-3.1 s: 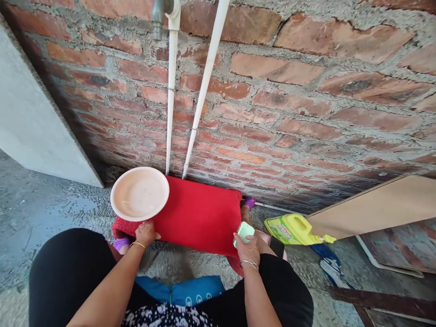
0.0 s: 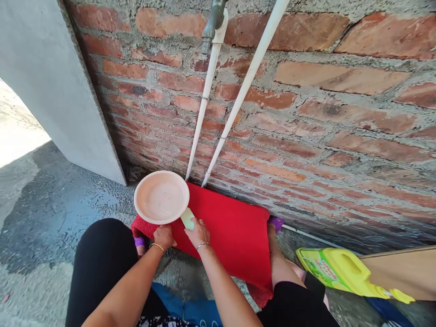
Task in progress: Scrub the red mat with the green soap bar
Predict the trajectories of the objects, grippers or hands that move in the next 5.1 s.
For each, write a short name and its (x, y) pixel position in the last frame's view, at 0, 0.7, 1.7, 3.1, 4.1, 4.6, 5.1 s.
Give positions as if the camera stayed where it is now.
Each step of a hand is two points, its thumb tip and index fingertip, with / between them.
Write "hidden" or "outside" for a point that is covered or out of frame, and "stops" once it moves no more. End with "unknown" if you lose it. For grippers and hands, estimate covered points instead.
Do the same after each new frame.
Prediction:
green soap bar: (187, 218) (223, 233) (218, 241) (228, 245) (201, 239) (230, 238) (234, 238)
right hand: (187, 230)/(192, 220) (219, 240)/(225, 235) (216, 253)/(221, 244) (223, 252)/(227, 248) (202, 249)/(204, 244) (224, 244)/(229, 243) (229, 244)/(234, 242)

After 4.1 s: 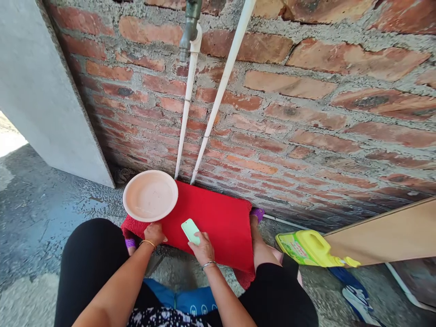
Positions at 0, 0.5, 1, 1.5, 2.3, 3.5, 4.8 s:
green soap bar: (191, 232) (217, 228) (220, 228) (187, 215) (186, 214) hidden (185, 211)
right hand: (192, 241)/(193, 236) (212, 234)/(216, 233) (216, 234)/(220, 232) (187, 224)/(189, 219) (187, 224)/(189, 217) unknown

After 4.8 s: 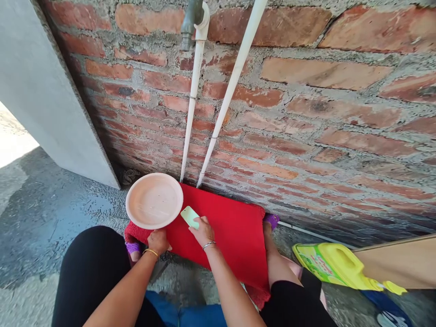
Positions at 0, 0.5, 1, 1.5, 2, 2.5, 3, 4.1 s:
green soap bar: (191, 217) (249, 234) (197, 213) (238, 225) (220, 216) (208, 214) (234, 217) (247, 223)
right hand: (193, 227)/(194, 221) (242, 235)/(247, 238) (197, 223)/(199, 217) (232, 228)/(236, 230) (217, 224)/(221, 222) (206, 222)/(209, 219) (227, 223)/(233, 223) (239, 223)/(244, 227)

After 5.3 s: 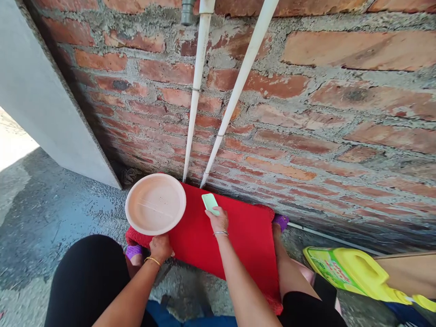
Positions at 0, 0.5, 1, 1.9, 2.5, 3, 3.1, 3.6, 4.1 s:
green soap bar: (211, 204) (247, 211) (265, 230) (287, 246) (280, 248) (190, 230) (202, 230) (277, 263) hidden
right hand: (207, 211)/(212, 209) (241, 216)/(246, 217) (254, 235)/(260, 234) (278, 248)/(284, 248) (270, 249)/(276, 250) (192, 242)/(194, 234) (202, 243)/(205, 235) (268, 261)/(277, 269) unknown

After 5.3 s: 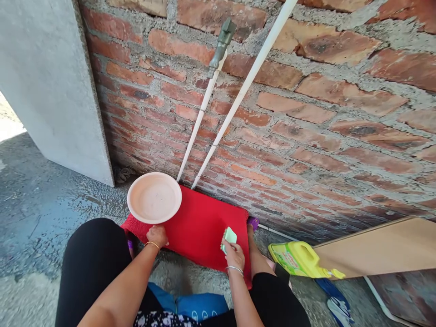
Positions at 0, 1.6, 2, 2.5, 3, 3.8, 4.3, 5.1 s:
green soap bar: (229, 239) (238, 263) (184, 239) (187, 238) (200, 246) (217, 257) (200, 251) (200, 249)
left hand: (165, 245)/(162, 233) (165, 244)/(162, 233) (165, 244)/(161, 231) (153, 232)/(154, 229) (155, 232)/(154, 227) (163, 236)/(157, 225) (160, 243)/(157, 224) (160, 242)/(158, 225)
right hand: (224, 238)/(225, 242) (236, 253)/(240, 256) (185, 242)/(188, 242) (184, 249)/(188, 248) (198, 257)/(202, 257) (215, 269)/(217, 268) (201, 266)/(202, 260) (198, 265)/(201, 257)

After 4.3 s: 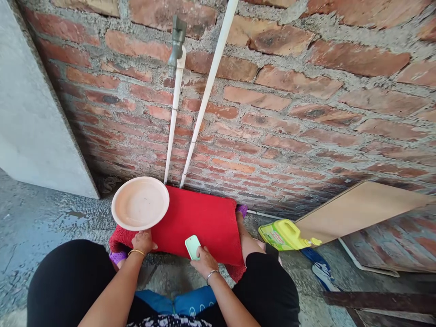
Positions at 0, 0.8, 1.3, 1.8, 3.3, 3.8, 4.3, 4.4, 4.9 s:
green soap bar: (193, 247) (193, 246) (195, 238) (198, 241) (216, 234) (227, 235) (222, 236) (232, 237) (174, 229)
right hand: (195, 262)/(196, 256) (193, 261)/(195, 253) (196, 252)/(199, 246) (199, 252)/(202, 248) (210, 241)/(214, 241) (222, 237)/(226, 241) (207, 242)/(210, 241) (210, 241)/(213, 239) (176, 242)/(178, 235)

